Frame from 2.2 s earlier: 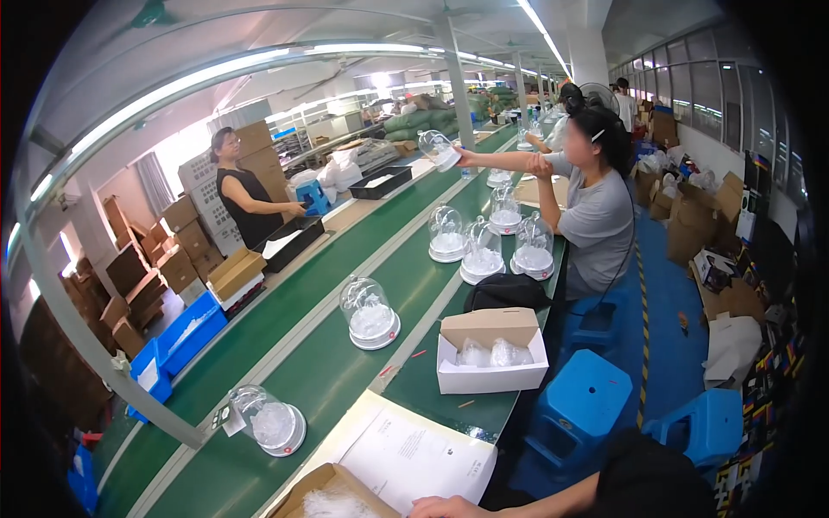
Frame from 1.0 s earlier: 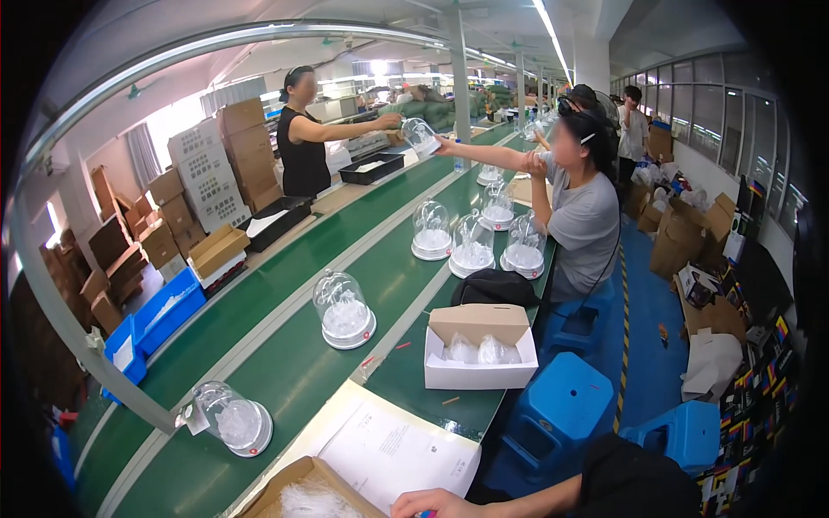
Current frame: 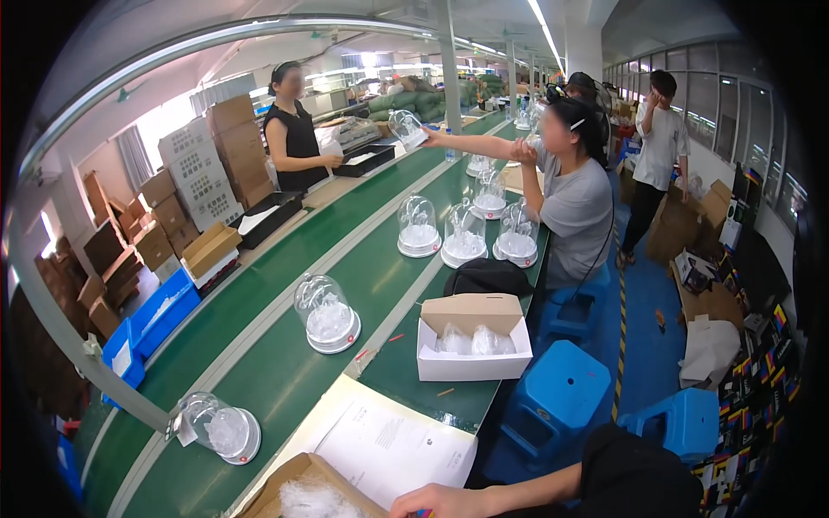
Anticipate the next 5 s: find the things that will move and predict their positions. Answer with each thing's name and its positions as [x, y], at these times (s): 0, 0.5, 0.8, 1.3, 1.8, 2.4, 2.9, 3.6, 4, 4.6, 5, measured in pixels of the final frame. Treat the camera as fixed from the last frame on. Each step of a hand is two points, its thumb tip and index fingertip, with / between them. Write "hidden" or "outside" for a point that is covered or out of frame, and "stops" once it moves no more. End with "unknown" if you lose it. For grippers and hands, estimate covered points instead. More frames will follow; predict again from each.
green and white hang tag: hidden hidden hidden hidden hidden [398, 510] [296, 382] [272, 337] [268, 340] [262, 354] [261, 340]
left hand: outside outside outside/[382, 515] outside/[399, 516] outside/[373, 517] outside/[396, 514] [299, 383]/[294, 370] [271, 321]/[264, 312] [265, 325]/[260, 313] [261, 337]/[254, 320] [266, 339]/[265, 330]
right hand: outside outside outside outside outside [417, 510]/[419, 507] [318, 355]/[322, 351] [278, 309]/[281, 308] [269, 316]/[277, 318] [272, 326]/[283, 327] [272, 335]/[276, 335]

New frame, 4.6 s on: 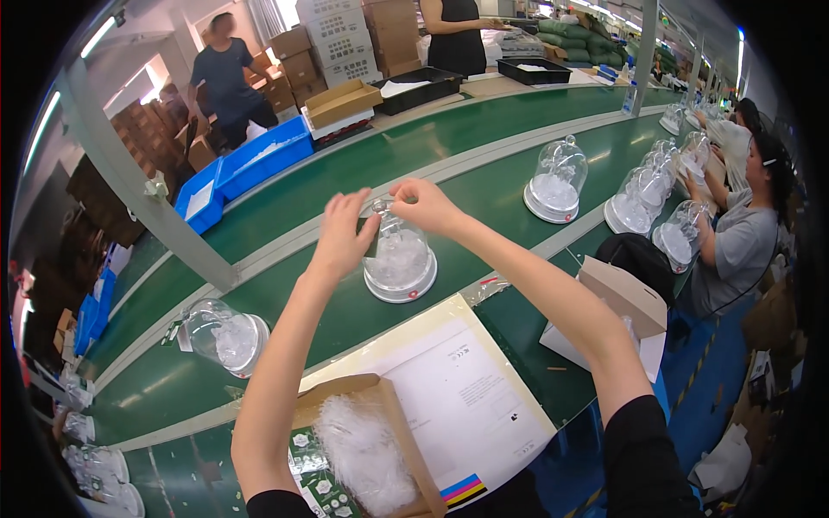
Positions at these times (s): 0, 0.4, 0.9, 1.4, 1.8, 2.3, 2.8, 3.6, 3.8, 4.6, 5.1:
green and white hang tag: [370, 241] [377, 223] [344, 227] [311, 232] [303, 312] stops
green and white hang tag: hidden hidden hidden hidden hidden [334, 500] [330, 509] [422, 482] [423, 493] [433, 501] [439, 495]
left hand: [374, 215]/[372, 193] [379, 220]/[382, 209] [364, 227]/[371, 215] [365, 232]/[370, 215] [336, 409]/[315, 368] [325, 499]/[316, 482] [300, 514]/[297, 501] [400, 495]/[409, 474] [405, 503]/[409, 485] [421, 498]/[414, 489] [434, 494]/[428, 484]
right hand: [391, 207]/[404, 212] [387, 217]/[392, 219] [371, 224]/[379, 231] [379, 226]/[381, 231] [427, 349]/[424, 341] [387, 467]/[380, 462] [398, 465]/[387, 464] [477, 451]/[471, 447] [478, 452]/[467, 450] [483, 446]/[469, 450] [477, 481]/[462, 476]

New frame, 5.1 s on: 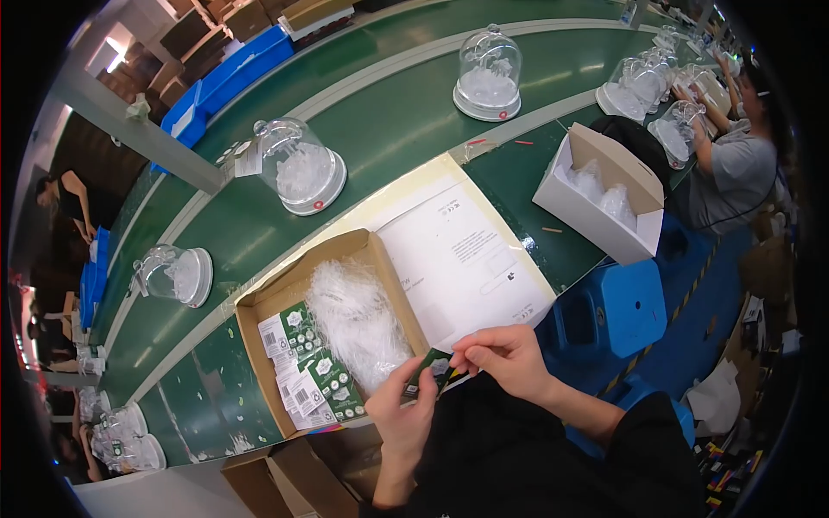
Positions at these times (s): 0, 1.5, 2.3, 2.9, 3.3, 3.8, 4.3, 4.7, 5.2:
green and white hang tag: [431, 372] [473, 375] [472, 363] [481, 367] [457, 373] [460, 355] [457, 363] [463, 368] [454, 375]
left hand: [426, 370]/[419, 358] [452, 357]/[459, 341] [449, 354]/[448, 350] [448, 357]/[454, 363] [442, 356]/[448, 347] [440, 365]/[445, 350] [452, 369]/[452, 366] [458, 373]/[456, 370] [453, 373]/[445, 358]
right hand: [469, 351]/[453, 346] [472, 351]/[465, 348] [470, 347]/[459, 344] [495, 329]/[478, 327] [472, 352]/[460, 347] [472, 356]/[464, 347] [470, 364]/[465, 361] [473, 363]/[466, 359] [467, 369]/[462, 363]

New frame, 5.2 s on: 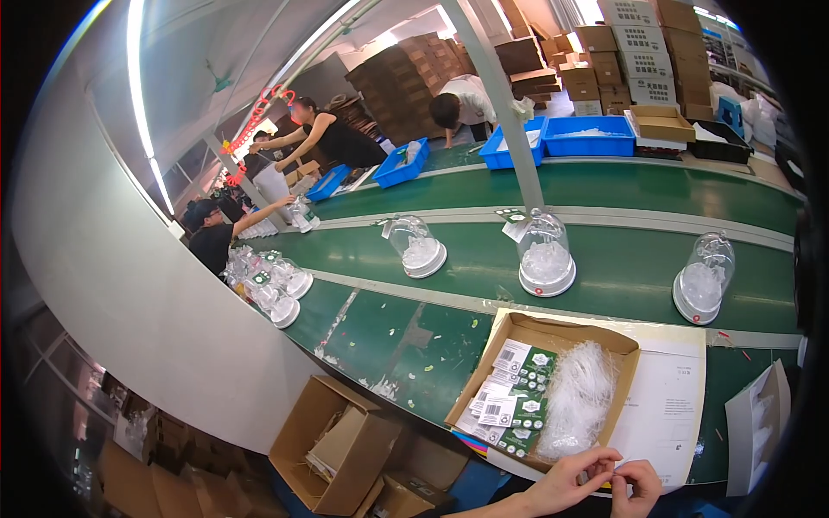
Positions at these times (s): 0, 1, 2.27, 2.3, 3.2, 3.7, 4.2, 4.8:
green and white hang tag: [606, 477] [605, 474] hidden hidden [658, 443] [667, 289] [657, 245] [652, 249]
left hand: [611, 473]/[617, 460] [605, 476]/[609, 465] [613, 483]/[623, 464] [614, 483]/[624, 465] [616, 443]/[631, 422] [652, 280]/[655, 268] [652, 230]/[654, 223] [656, 238]/[661, 227]
right hand: [617, 478]/[620, 472] [615, 481]/[618, 473] [618, 482]/[621, 479] [618, 482]/[621, 479] [654, 427]/[652, 428] [675, 284]/[675, 287] [667, 234]/[668, 236] [663, 234]/[665, 242]

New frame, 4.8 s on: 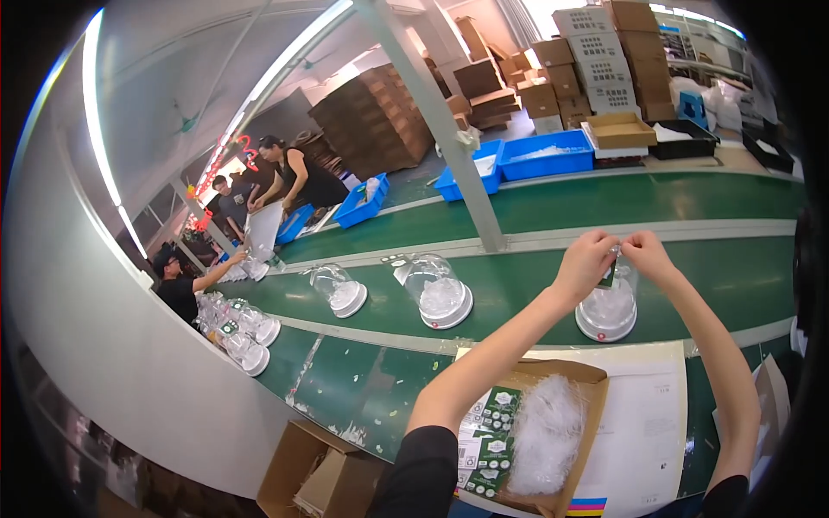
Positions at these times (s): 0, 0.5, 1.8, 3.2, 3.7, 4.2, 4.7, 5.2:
green and white hang tag: [607, 269] [599, 277] [593, 285] [513, 283] stops
green and white hang tag: hidden hidden hidden [473, 444] [475, 443] [477, 429] [487, 427] [571, 443]
left hand: [612, 256]/[617, 243] [608, 254]/[612, 241] [599, 263]/[602, 263] [518, 469]/[518, 437] [496, 462]/[495, 439] [461, 434]/[466, 425] [477, 434]/[476, 423] [550, 444]/[569, 431]
right hand: [623, 247]/[626, 255] [618, 243]/[621, 252] [606, 252]/[605, 263] [567, 469]/[572, 453] [573, 453]/[575, 451] [601, 445]/[598, 444] [623, 450]/[614, 462] [653, 440]/[646, 442]

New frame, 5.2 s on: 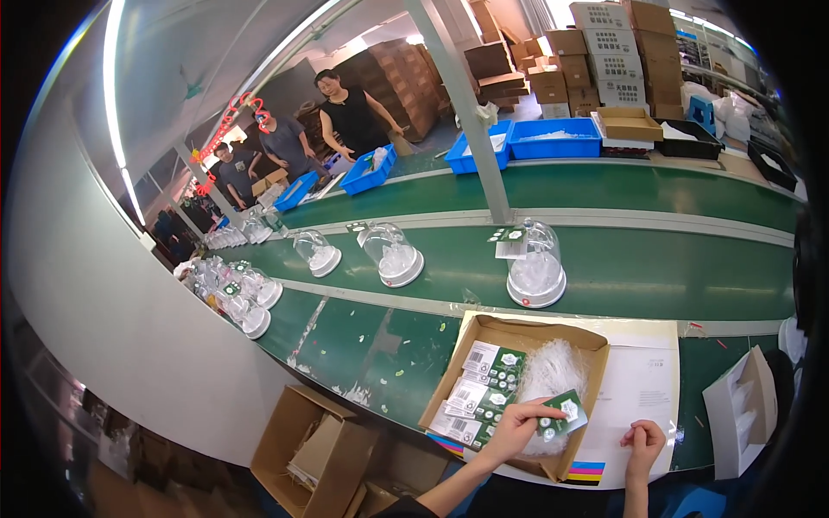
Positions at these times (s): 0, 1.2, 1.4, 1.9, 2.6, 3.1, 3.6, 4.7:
green and white hang tag: [561, 414] [585, 452] [581, 451] [590, 448] [595, 462] [598, 472] [578, 479] hidden
left hand: [540, 415]/[560, 403] [595, 452]/[598, 439] [589, 455]/[595, 439] [599, 448]/[601, 440] [586, 441]/[598, 436] [599, 448]/[601, 447] [583, 438]/[584, 449] [582, 433]/[583, 441]
right hand: [640, 424]/[633, 426] [606, 447]/[610, 443] [606, 445]/[610, 442] [612, 444]/[616, 440] [614, 441]/[614, 434] [610, 449]/[610, 442] [594, 467]/[596, 462] [590, 461]/[589, 454]

